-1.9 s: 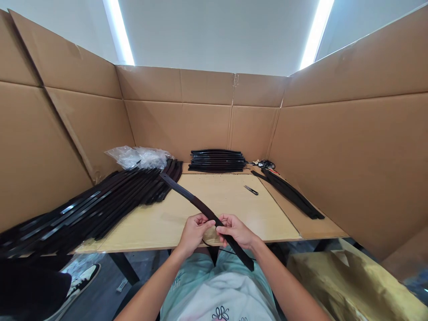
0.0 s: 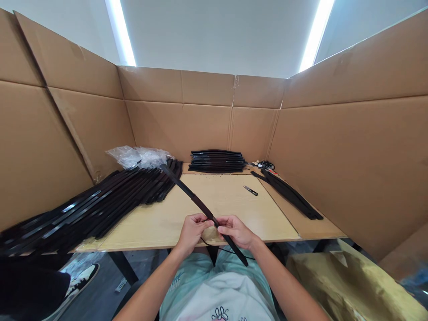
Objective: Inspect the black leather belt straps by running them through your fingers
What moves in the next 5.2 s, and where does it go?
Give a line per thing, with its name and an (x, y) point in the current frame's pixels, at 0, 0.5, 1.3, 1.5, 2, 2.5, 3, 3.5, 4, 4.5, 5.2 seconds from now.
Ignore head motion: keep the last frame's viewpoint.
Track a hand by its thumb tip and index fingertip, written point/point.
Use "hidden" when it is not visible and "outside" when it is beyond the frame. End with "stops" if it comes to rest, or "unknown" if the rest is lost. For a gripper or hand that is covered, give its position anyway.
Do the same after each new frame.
right hand: (217, 230)/(213, 223) (220, 219)/(221, 220) (216, 238)/(213, 223) (216, 237)/(217, 226) (217, 226)/(220, 222) (217, 223)/(212, 215) (219, 219)/(221, 223) (217, 234)/(213, 225) (215, 238)/(222, 226) (219, 224)/(219, 221) (221, 218)/(223, 221)

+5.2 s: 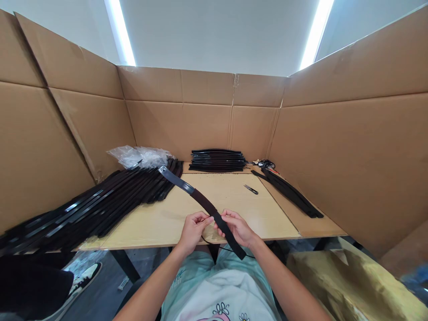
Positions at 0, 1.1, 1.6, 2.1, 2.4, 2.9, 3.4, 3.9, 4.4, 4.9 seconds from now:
right hand: (221, 217)/(224, 219) (219, 221)/(220, 218) (220, 219)/(216, 214) (218, 225)/(219, 220) (222, 217)/(222, 217) (218, 233)/(214, 219) (220, 219)/(222, 219) (221, 219)/(218, 216) (219, 222)/(215, 214) (216, 229)/(216, 219)

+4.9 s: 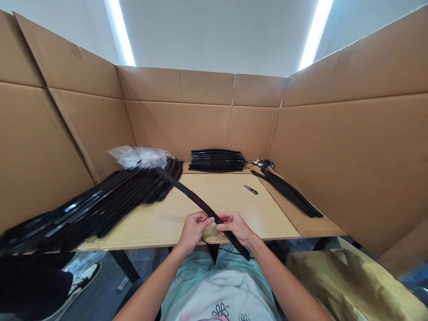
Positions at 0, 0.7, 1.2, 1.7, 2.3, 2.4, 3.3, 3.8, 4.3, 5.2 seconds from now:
left hand: (215, 218)/(208, 225) (216, 218)/(212, 224) (217, 223)/(209, 228) (216, 218)/(210, 226) (217, 219)/(213, 223) (218, 220)/(212, 222) (219, 221)/(217, 231) (218, 221)/(215, 227) (217, 220)/(216, 225) (217, 223)/(215, 223)
right hand: (216, 229)/(215, 219) (220, 221)/(221, 219) (216, 236)/(214, 224) (220, 218)/(220, 217) (219, 225)/(215, 213) (218, 226)/(214, 215) (220, 217)/(224, 221) (218, 215)/(216, 223) (217, 213)/(217, 222) (215, 235)/(209, 217)

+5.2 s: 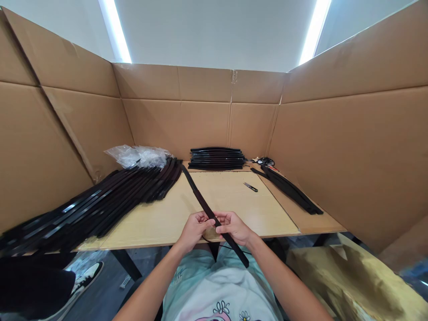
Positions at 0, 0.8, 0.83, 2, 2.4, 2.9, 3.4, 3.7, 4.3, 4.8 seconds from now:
curved black strap with dark brown wrapped middle: (209, 213) (210, 207) stops
right hand: (215, 233)/(209, 215) (219, 218)/(212, 211) (218, 218)/(212, 210) (219, 213)/(222, 219) (217, 212)/(221, 221) (217, 221)/(217, 216) (212, 232)/(217, 222) (215, 220)/(217, 220) (214, 227)/(211, 214) (215, 221)/(219, 221)

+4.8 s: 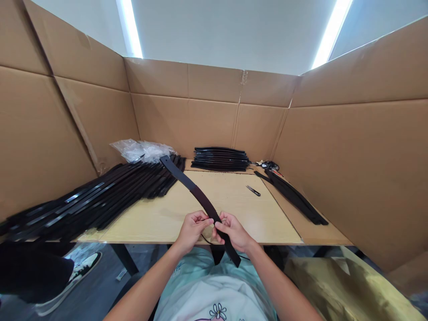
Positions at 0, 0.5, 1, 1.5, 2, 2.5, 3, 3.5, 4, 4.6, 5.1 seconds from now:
left hand: (216, 219)/(207, 225) (216, 220)/(207, 225) (215, 220)/(208, 220) (215, 225)/(216, 223) (212, 215)/(203, 222) (213, 214)/(204, 223) (215, 217)/(206, 225) (212, 214)/(205, 223) (215, 223)/(213, 221) (215, 221)/(206, 225) (212, 215)/(202, 222)
right hand: (215, 223)/(220, 223) (218, 212)/(217, 224) (215, 228)/(215, 219) (212, 239)/(219, 226) (218, 219)/(221, 221) (217, 223)/(216, 217) (214, 229)/(217, 223) (218, 221)/(218, 217) (213, 234)/(215, 227) (211, 240)/(220, 228) (219, 218)/(222, 224)

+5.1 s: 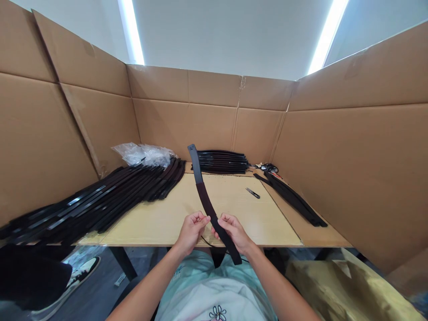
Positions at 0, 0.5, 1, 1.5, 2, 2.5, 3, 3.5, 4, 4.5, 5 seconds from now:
left hand: (212, 217)/(202, 225) (216, 227)/(210, 222) (215, 222)/(206, 228) (216, 223)/(208, 230) (213, 218)/(204, 226) (216, 224)/(210, 225) (216, 227)/(214, 225) (216, 225)/(210, 227) (215, 223)/(205, 227) (216, 221)/(210, 227) (212, 220)/(203, 225)
right hand: (218, 221)/(222, 226) (213, 230)/(210, 226) (217, 221)/(218, 227) (217, 217)/(217, 225) (216, 224)/(216, 221) (211, 237)/(212, 229) (212, 237)/(218, 228) (212, 236)/(218, 227) (211, 235)/(218, 226) (215, 227)/(220, 224) (217, 223)/(219, 222)

